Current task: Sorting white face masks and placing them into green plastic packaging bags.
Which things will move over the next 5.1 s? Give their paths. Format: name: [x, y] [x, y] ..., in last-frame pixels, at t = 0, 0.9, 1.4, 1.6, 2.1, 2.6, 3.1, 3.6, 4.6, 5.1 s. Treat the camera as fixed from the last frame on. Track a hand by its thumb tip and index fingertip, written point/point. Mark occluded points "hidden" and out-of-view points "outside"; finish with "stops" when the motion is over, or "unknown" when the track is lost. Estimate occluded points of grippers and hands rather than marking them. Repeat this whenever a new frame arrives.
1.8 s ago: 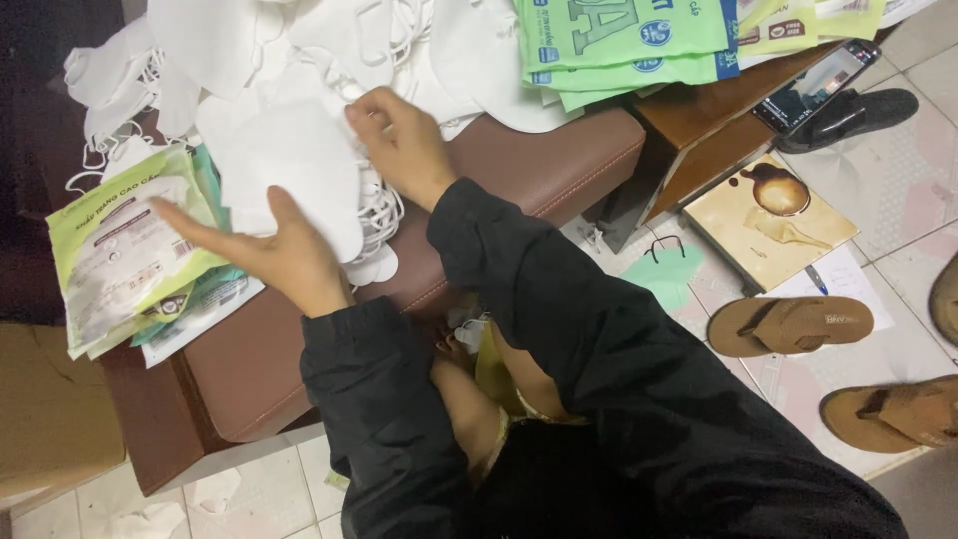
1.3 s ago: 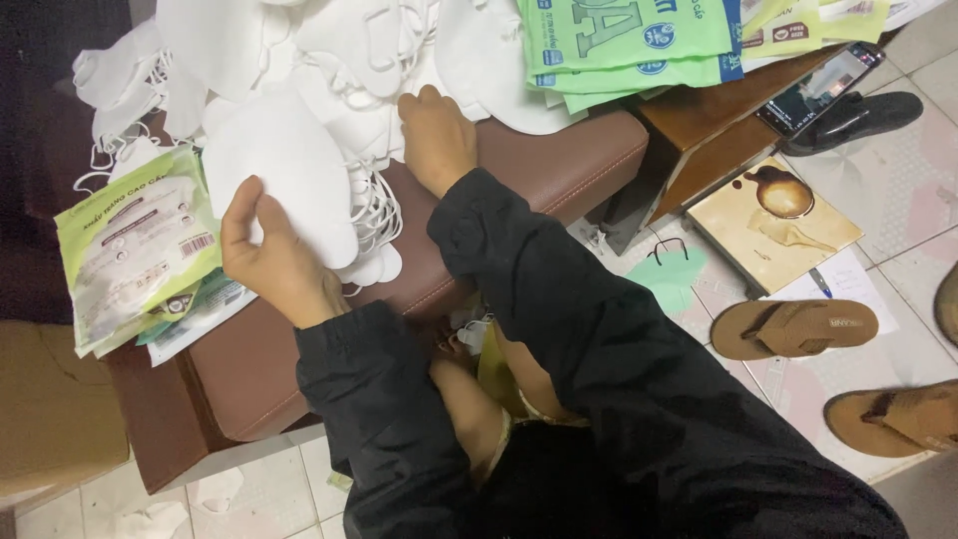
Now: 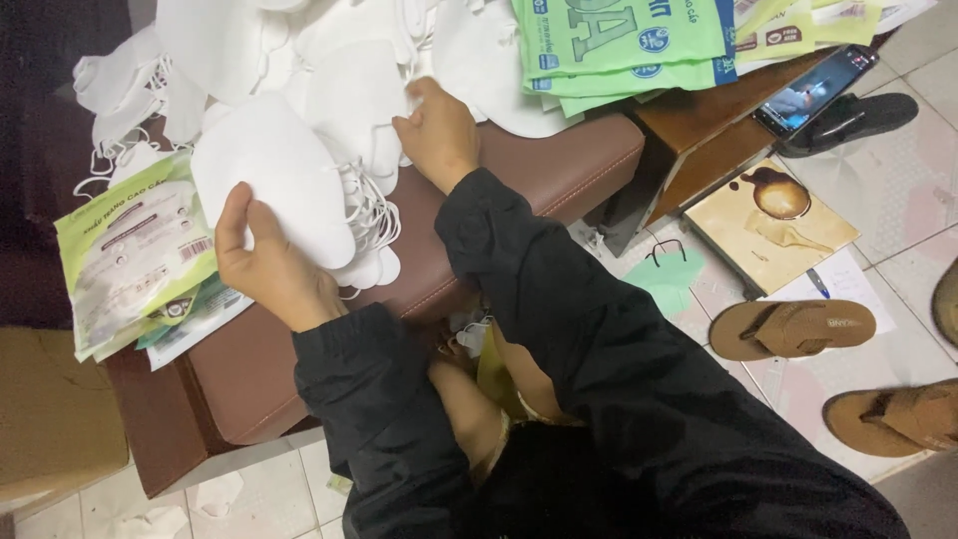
stack of white face masks: [278, 180] [287, 184] [169, 205] [186, 196] [237, 185] [280, 190] [295, 199] [314, 188] stops
white face mask: [356, 102] [292, 119] hidden hidden hidden hidden hidden hidden hidden hidden
white face mask: hidden hidden hidden hidden [392, 77] [376, 88] [327, 139] hidden hidden hidden
white face mask: hidden hidden hidden hidden hidden hidden hidden [394, 99] [310, 175] hidden
left hand: [257, 207]/[244, 187] [235, 181]/[260, 175] [139, 217]/[183, 240] [167, 238]/[182, 235] [220, 216]/[173, 212] [256, 217]/[251, 195] [222, 189]/[264, 183] [274, 189]/[284, 178] stops
right hand: [401, 118]/[409, 92] [346, 129]/[356, 129] [308, 230]/[330, 139] [312, 245]/[307, 148] [404, 109]/[457, 31] [415, 77]/[419, 78] [378, 87]/[371, 88] [412, 106]/[449, 29] [365, 97]/[377, 98] [413, 111]/[425, 51]

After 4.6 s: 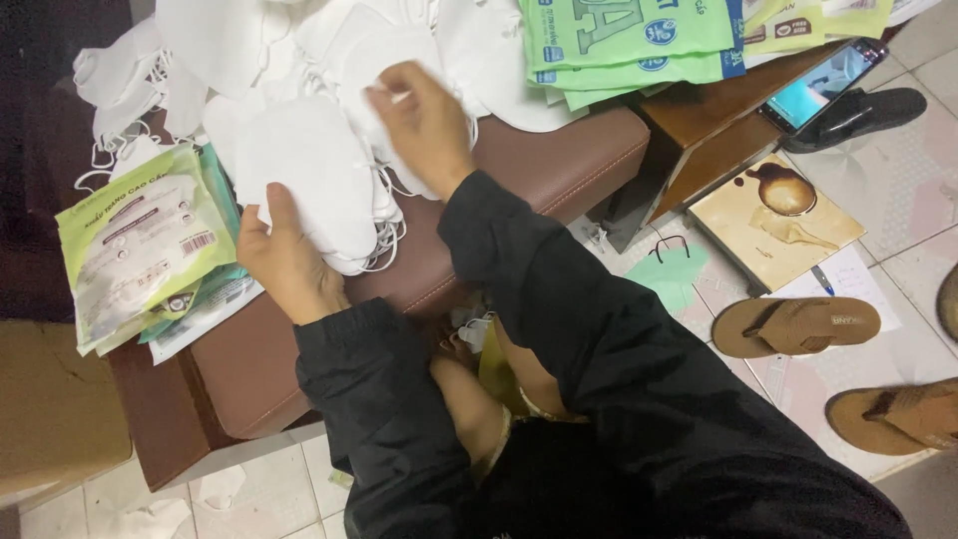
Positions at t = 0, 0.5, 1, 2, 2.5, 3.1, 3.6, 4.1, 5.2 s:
white face mask: hidden hidden hidden [385, 97] [378, 75] [332, 160] hidden hidden hidden
left hand: [273, 187]/[281, 186] [279, 185]/[287, 183] [273, 190]/[276, 205] [294, 196]/[297, 171] [272, 197]/[262, 175] [266, 180]/[289, 173] [259, 187]/[263, 179] [275, 204]/[274, 178] [281, 195]/[273, 177]
right hand: [370, 93]/[382, 94] [418, 106]/[430, 45] [411, 65]/[443, 3] [407, 117]/[419, 55] [418, 54]/[430, 12] [350, 105]/[342, 107] [417, 56]/[408, 64] [414, 56]/[403, 64] [411, 106]/[412, 84]

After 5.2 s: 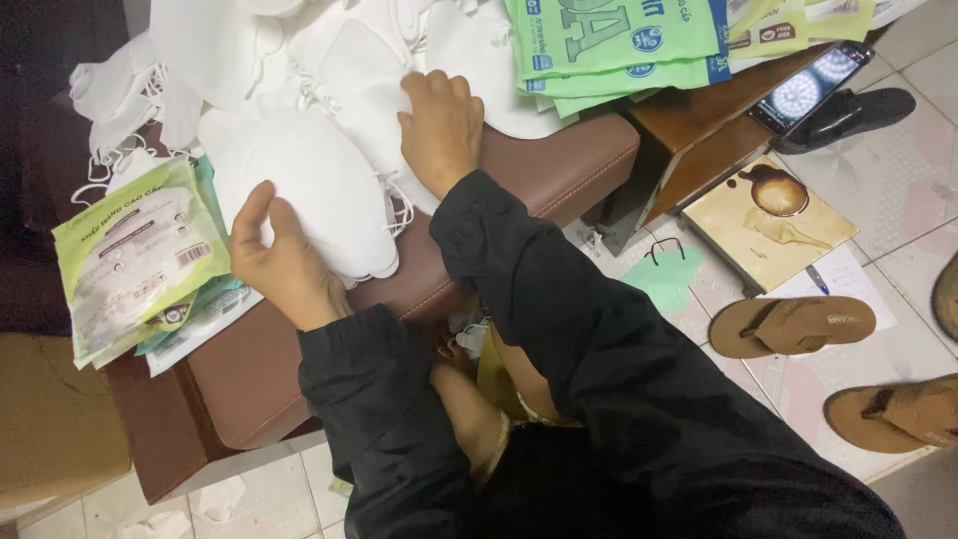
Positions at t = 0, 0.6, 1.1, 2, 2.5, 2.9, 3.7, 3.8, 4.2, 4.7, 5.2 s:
stack of white face masks: [307, 192] [301, 194] [304, 189] [300, 189] [309, 199] [309, 190] [297, 188] [296, 189] [302, 195] [298, 190] [247, 195]
white face mask: [382, 127] [349, 138] hidden hidden hidden hidden hidden hidden hidden hidden hidden
white face mask: hidden hidden [376, 117] [372, 117] [339, 162] [314, 175] hidden hidden hidden hidden hidden
white face mask: hidden hidden hidden hidden hidden [361, 61] [355, 62] [349, 44] [354, 110] [294, 175] hidden
left hand: [276, 205]/[269, 187] [219, 192]/[260, 185] [265, 210]/[206, 187] [269, 208]/[255, 188] [215, 197]/[267, 188] [278, 187]/[289, 211] [255, 200]/[261, 190] [258, 200]/[262, 191] [261, 200]/[263, 193] [252, 195]/[247, 186] [206, 212]/[189, 218]
right hand: [406, 114]/[406, 92] [376, 84]/[376, 73] [380, 153]/[388, 103] [400, 85]/[395, 76] [353, 102]/[356, 107] [339, 116]/[348, 137] [412, 73]/[406, 67] [416, 58]/[414, 57] [382, 84]/[402, 26] [352, 116]/[351, 93] [339, 201]/[339, 164]

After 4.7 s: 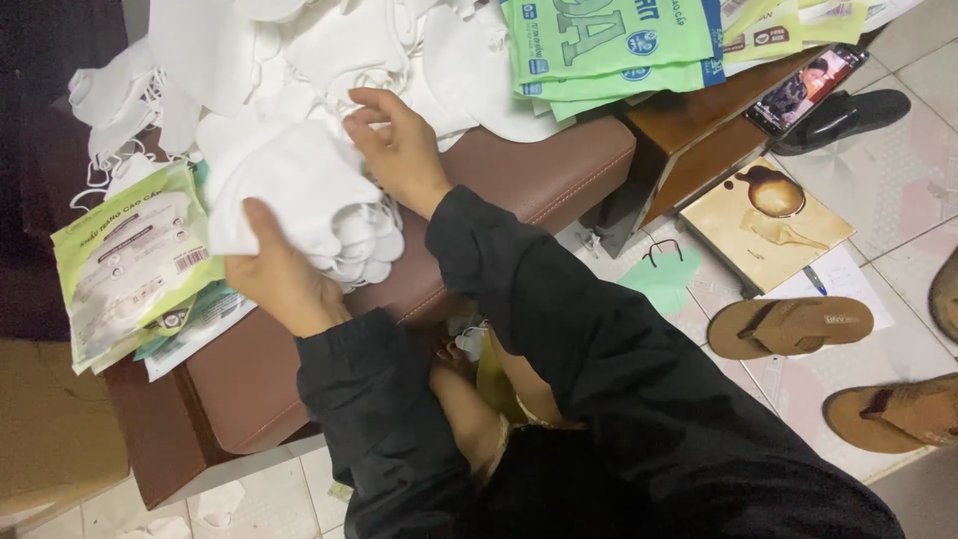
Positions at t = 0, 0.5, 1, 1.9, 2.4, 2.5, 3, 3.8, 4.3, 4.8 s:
stack of white face masks: [296, 195] [246, 200] [239, 202] [275, 198] [279, 200] [289, 205] [298, 193] [300, 190] [303, 190] [306, 195]
white face mask: hidden [320, 160] [351, 131] [362, 135] [348, 84] [311, 110] hidden hidden hidden hidden
white face mask: hidden hidden hidden hidden hidden hidden [365, 118] [365, 118] [371, 124] [374, 89]
left hand: [250, 200]/[245, 191] [204, 217]/[187, 223] [188, 230]/[182, 221] [223, 212]/[216, 200] [226, 215]/[216, 205] [236, 210]/[233, 196] [263, 201]/[241, 189] [265, 197]/[247, 188] [267, 199]/[250, 187] [275, 196]/[230, 210]
right hand: [350, 121]/[349, 98] [337, 205]/[337, 169] [388, 114]/[390, 115] [406, 127]/[403, 122] [389, 70]/[394, 69] [364, 97]/[370, 98] [382, 124]/[394, 85] [389, 117]/[403, 76] [401, 130]/[405, 92] [427, 61]/[428, 62]

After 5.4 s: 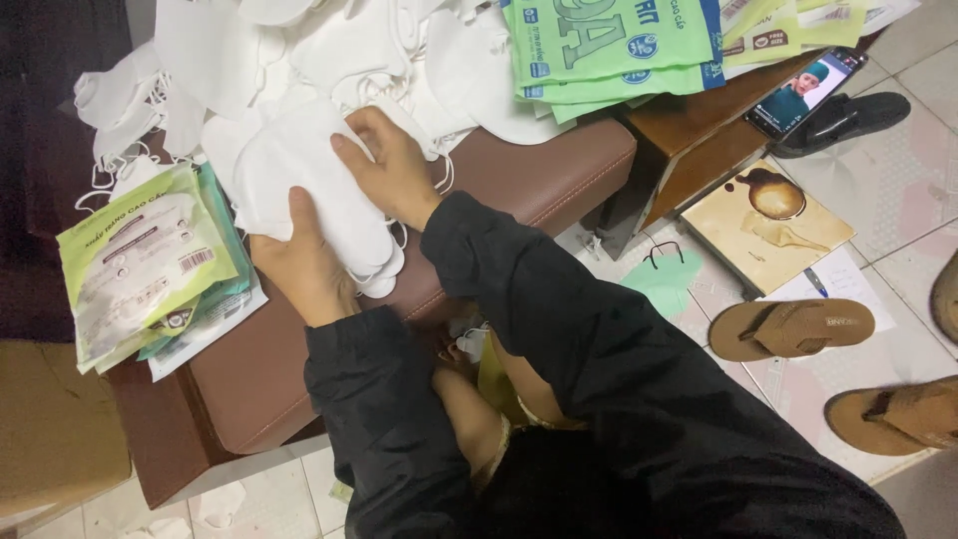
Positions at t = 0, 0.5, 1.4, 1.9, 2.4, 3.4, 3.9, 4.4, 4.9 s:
stack of white face masks: [311, 187] [320, 179] [278, 193] [298, 195] [231, 202] [276, 201] [297, 203] [310, 195] [307, 195]
white face mask: hidden hidden [375, 117] [316, 148] hidden hidden hidden hidden hidden
white face mask: hidden hidden hidden hidden hidden [388, 110] [324, 182] hidden hidden
left hand: [293, 179]/[277, 188] [316, 188]/[250, 169] [271, 214]/[261, 192] [266, 181]/[293, 185] [225, 236]/[125, 258] [265, 217]/[253, 195] [295, 190]/[296, 178] [284, 199]/[293, 209] [279, 201]/[289, 226]
right hand: [336, 133]/[342, 123] [336, 137]/[375, 94] [400, 86]/[400, 81] [363, 105]/[381, 91] [333, 221]/[336, 140] [433, 101]/[428, 89] [329, 170]/[330, 129] [426, 114]/[448, 46] [435, 63]/[435, 51]

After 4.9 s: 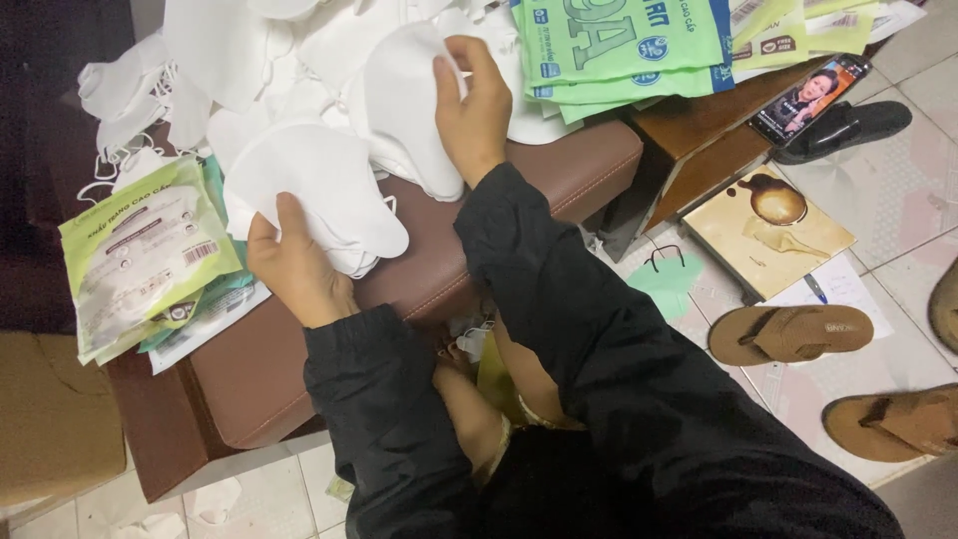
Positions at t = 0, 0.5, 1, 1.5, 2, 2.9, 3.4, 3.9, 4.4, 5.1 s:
stack of white face masks: [311, 192] [326, 191] [325, 188] [324, 199] [309, 192] [309, 191] [309, 196] [319, 182] [327, 179] [328, 173]
white face mask: [407, 105] [341, 157] [335, 169] [358, 129] hidden hidden hidden hidden hidden hidden
white face mask: hidden hidden hidden hidden [399, 136] [401, 120] [378, 124] [328, 174] hidden hidden
left hand: [283, 197]/[293, 223] [292, 184]/[313, 199] [293, 198]/[314, 202] [277, 191]/[300, 184] [277, 198]/[286, 214] [278, 199]/[283, 241] [293, 193]/[294, 204] [270, 192]/[245, 199] [291, 180]/[283, 159] [292, 180]/[297, 158]
right hand: [443, 62]/[443, 51] [376, 104]/[382, 103] [356, 126]/[341, 102] [410, 83]/[412, 84] [405, 119]/[413, 90] [420, 86]/[433, 49] [419, 72]/[421, 78] [366, 119]/[366, 123] [369, 119]/[363, 119] [371, 120]/[358, 125]

